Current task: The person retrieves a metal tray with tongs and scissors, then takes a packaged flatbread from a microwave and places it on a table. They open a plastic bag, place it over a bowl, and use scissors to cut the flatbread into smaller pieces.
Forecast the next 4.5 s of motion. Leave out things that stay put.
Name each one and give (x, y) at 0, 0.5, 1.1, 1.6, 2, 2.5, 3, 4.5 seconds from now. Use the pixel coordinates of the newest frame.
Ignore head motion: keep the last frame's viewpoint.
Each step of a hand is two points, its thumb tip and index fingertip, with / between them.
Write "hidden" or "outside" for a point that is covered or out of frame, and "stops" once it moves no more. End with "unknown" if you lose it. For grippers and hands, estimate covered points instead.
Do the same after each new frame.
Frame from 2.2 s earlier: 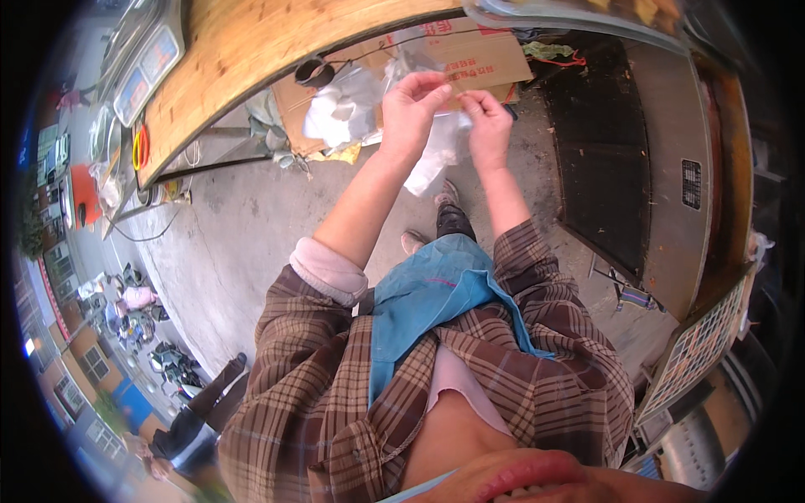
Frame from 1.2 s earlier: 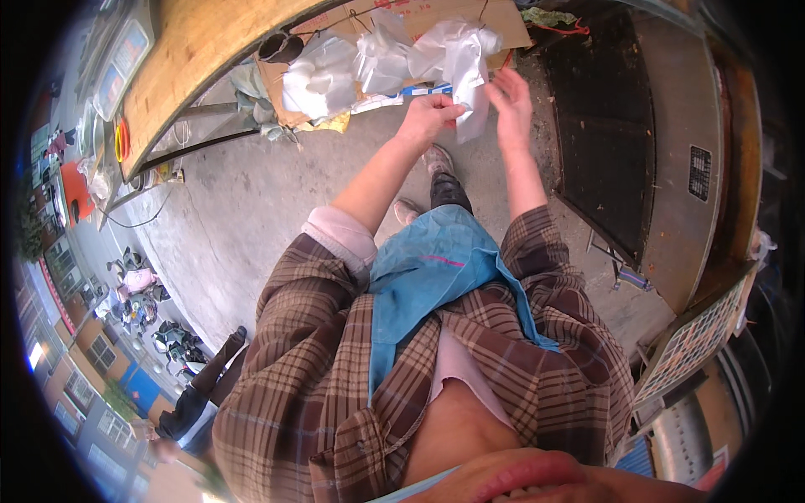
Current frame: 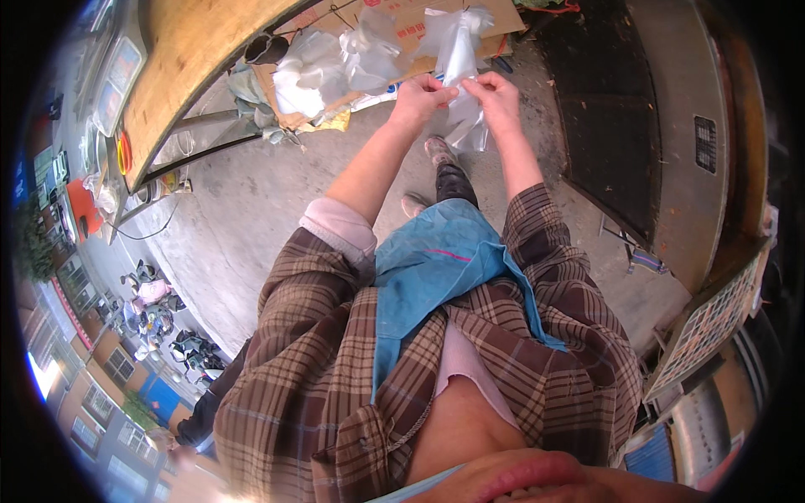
bundle of clear plastic bags: (457, 44) (453, 54) (462, 47) (466, 25) (466, 25) (466, 25) (466, 25) hidden
clear plastic bag: hidden hidden hidden (453, 137) (386, 153) (400, 158) (316, 249) (139, 335)
clear plastic bag: hidden (484, 141) (468, 120) (459, 139) (419, 151) (441, 156) (367, 216) (149, 310)
clear plastic bag: (467, 123) (484, 144) (469, 123) (460, 142) (420, 155) (441, 158) (366, 219) (150, 313)
left hand: (454, 90)/(447, 91) (450, 92)/(441, 92) (456, 85)/(447, 89) (416, 97)/(412, 95) (356, 132)/(360, 111) (363, 144)/(377, 136) (277, 233)/(281, 227) (134, 335)/(134, 335)
right hand: (469, 80)/(473, 81) (503, 141)/(506, 143) (478, 78)/(479, 84) (469, 150)/(473, 151) (408, 163)/(409, 160) (436, 138)/(431, 141) (317, 213)/(320, 213) (133, 329)/(134, 329)

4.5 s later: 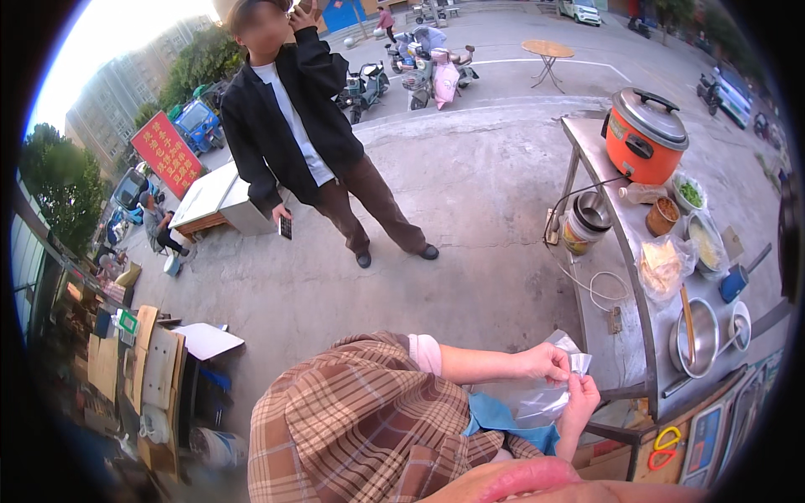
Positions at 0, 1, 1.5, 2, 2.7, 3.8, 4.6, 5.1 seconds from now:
clear plastic bag: (553, 375) (639, 334) (658, 371) (686, 378) (706, 307) (632, 206) (658, 256) (672, 248)
clear plastic bag: (551, 387) (665, 428) (673, 439) (678, 450) (671, 450) stops
clear plastic bag: (548, 392) (665, 429) (672, 438) (677, 449) (669, 452) stops
bunch of wooden chopsticks: (688, 323) (688, 323) (688, 323) (688, 323) (688, 323) (694, 250) (720, 258) (727, 242)
left hand: (567, 370)/(565, 371) (634, 335)/(635, 333) (661, 361)/(659, 362) (694, 367)/(692, 366) (710, 285)/(708, 286) (637, 190)/(634, 191) (662, 234)/(659, 235) (678, 235)/(675, 236)
right hand: (572, 366)/(571, 371) (677, 434)/(685, 428) (695, 446)/(700, 446) (705, 442)/(713, 437) (712, 319)/(713, 324) (705, 234)/(705, 226) (711, 267)/(716, 261) (725, 248)/(726, 245)

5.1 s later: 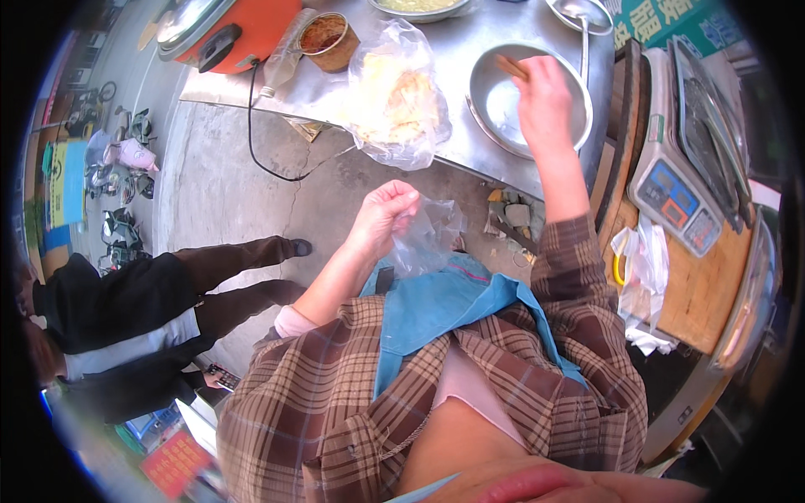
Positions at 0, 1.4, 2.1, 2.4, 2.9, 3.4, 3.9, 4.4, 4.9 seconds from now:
clear plastic bag: (426, 235) (541, 83) (524, 70) (520, 80) (516, 73) (525, 75) (511, 80) (514, 73) (514, 73)
clear plastic bag: (642, 270) (642, 270) (642, 270) (642, 270) (642, 270) (642, 270) (642, 270) (646, 240) (659, 235)
bunch of wooden chopsticks: (512, 67) (459, 126) stops
left hand: (415, 193)/(412, 198) (507, 45)/(495, 44) (499, 29)/(491, 29) (485, 36)/(479, 39) (466, 35)/(471, 35) (479, 39)/(482, 38) (476, 33)/(475, 32) (608, 100)/(615, 90) (668, 249)/(676, 246)
right hand: (519, 79)/(516, 73) (625, 86)/(620, 85) (577, 57)/(582, 59) (576, 71)/(578, 72) (594, 87)/(585, 86) (597, 94)/(599, 93) (541, 76)/(536, 65) (688, 256)/(691, 258) (717, 262)/(712, 250)

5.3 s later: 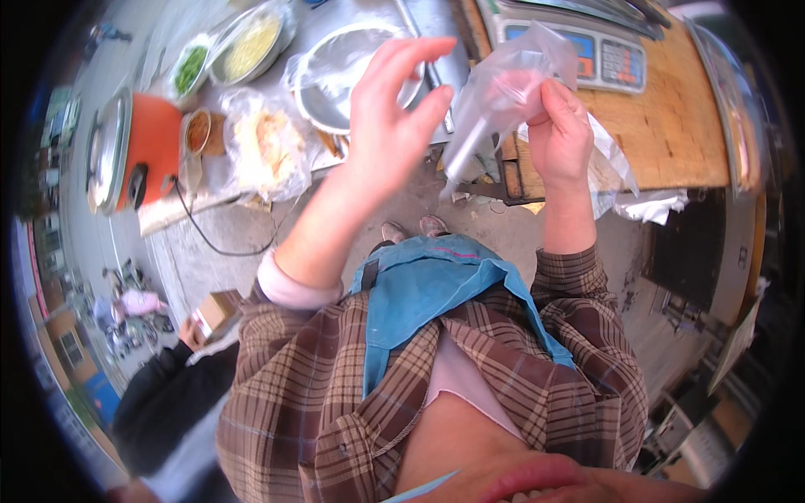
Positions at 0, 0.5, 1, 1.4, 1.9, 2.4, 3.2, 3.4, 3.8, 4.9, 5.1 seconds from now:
clear plastic bag: (503, 101) (330, 190) (311, 195) (308, 163) (308, 180) (325, 116) (324, 108) (350, 124) (350, 97) (357, 79) (359, 76)
left hand: (445, 96)/(451, 62) (320, 153)/(324, 153) (317, 175)/(309, 179) (240, 161)/(239, 165) (255, 147)/(265, 141) (267, 125)/(267, 119) (268, 129)/(271, 130) (289, 135)/(290, 139) (286, 112)/(286, 112) (291, 104)/(290, 103) (297, 100)/(285, 93)
right hand: (544, 82)/(508, 73) (364, 122)/(363, 133) (307, 176)/(313, 172) (368, 137)/(372, 139) (309, 153)/(318, 129) (346, 76)/(367, 75) (341, 79)/(360, 79) (360, 80)/(381, 79) (372, 58)/(387, 52) (324, 113)/(326, 111) (343, 97)/(342, 89)

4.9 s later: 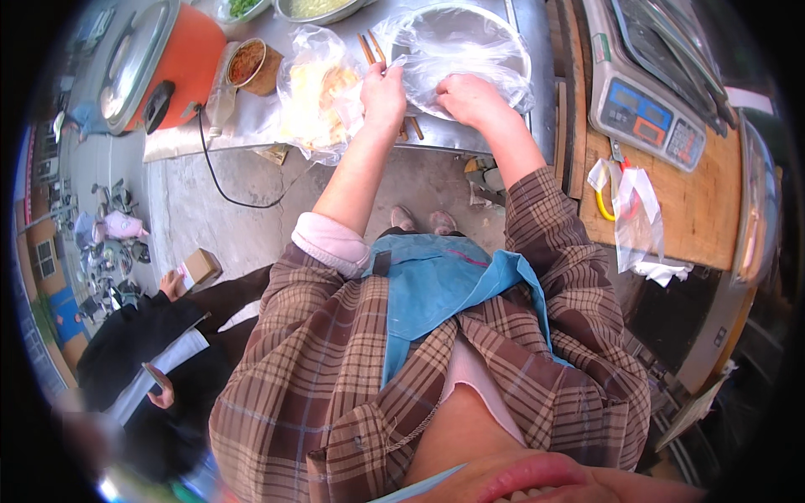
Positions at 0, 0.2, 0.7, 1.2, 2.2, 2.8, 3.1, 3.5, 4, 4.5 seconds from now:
clear plastic bag: (634, 211) (634, 211) (634, 211) (613, 189) (495, 160) (467, 179) (446, 166) (375, 192) (373, 259) (446, 268)
left hand: (396, 68)/(385, 65) (407, 67)/(385, 53) (545, 133)/(559, 107) (625, 189)/(636, 152) (487, 156)/(473, 159) (456, 161)/(460, 161) (392, 147)/(407, 149) (278, 188)/(288, 185) (305, 263)/(303, 257) (390, 284)/(390, 279)
right hand: (444, 96)/(440, 92) (495, 94)/(490, 83) (680, 200)/(684, 200) (675, 177)/(661, 183) (537, 141)/(543, 135) (462, 151)/(471, 153) (462, 159)/(475, 160) (426, 197)/(413, 161) (351, 245)/(349, 239) (318, 100)/(324, 105)

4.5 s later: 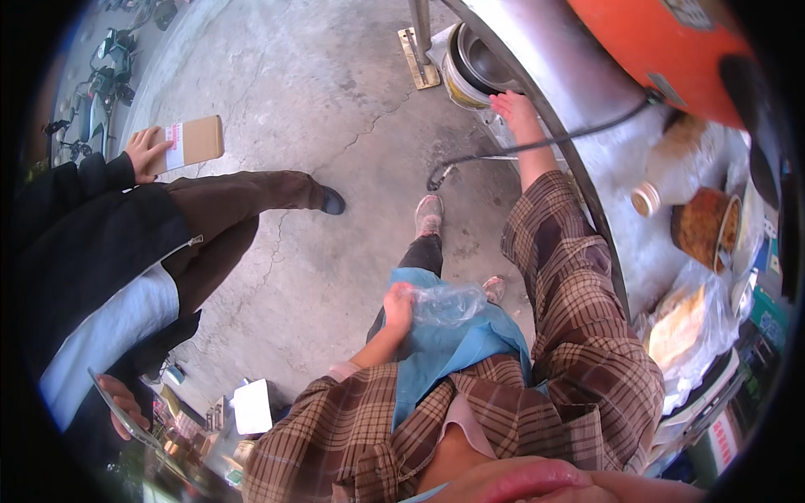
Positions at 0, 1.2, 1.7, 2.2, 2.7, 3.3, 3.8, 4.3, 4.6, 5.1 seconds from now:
clear plastic bag: (448, 304) (272, 235) (394, 328) (403, 317) (550, 313) (648, 304) (654, 222) (648, 197) (656, 211) (658, 231)
deep steel bowl: (485, 60) (347, 243) (505, 297) (490, 231) (611, 225) stops
red and yellow scissors: (597, 364) (597, 364) (597, 364) (597, 364) (665, 254) (673, 295) (677, 348) stops
left hand: (409, 295)/(412, 291) (258, 207)/(259, 209) (403, 332)/(410, 317) (400, 290)/(415, 284) (580, 281)/(584, 282) (663, 309)/(661, 297) (654, 224)/(635, 232) (616, 200)/(611, 196) (621, 216)/(619, 189) (623, 255)/(627, 237)
right hand: (505, 86)/(499, 91) (376, 276)/(375, 265) (534, 368)/(532, 358) (592, 279)/(585, 253) (668, 296)/(678, 286) (686, 347)/(697, 332) (699, 244)/(695, 247) (685, 232)/(682, 226) (691, 270)/(696, 259) (676, 290)/(679, 286)

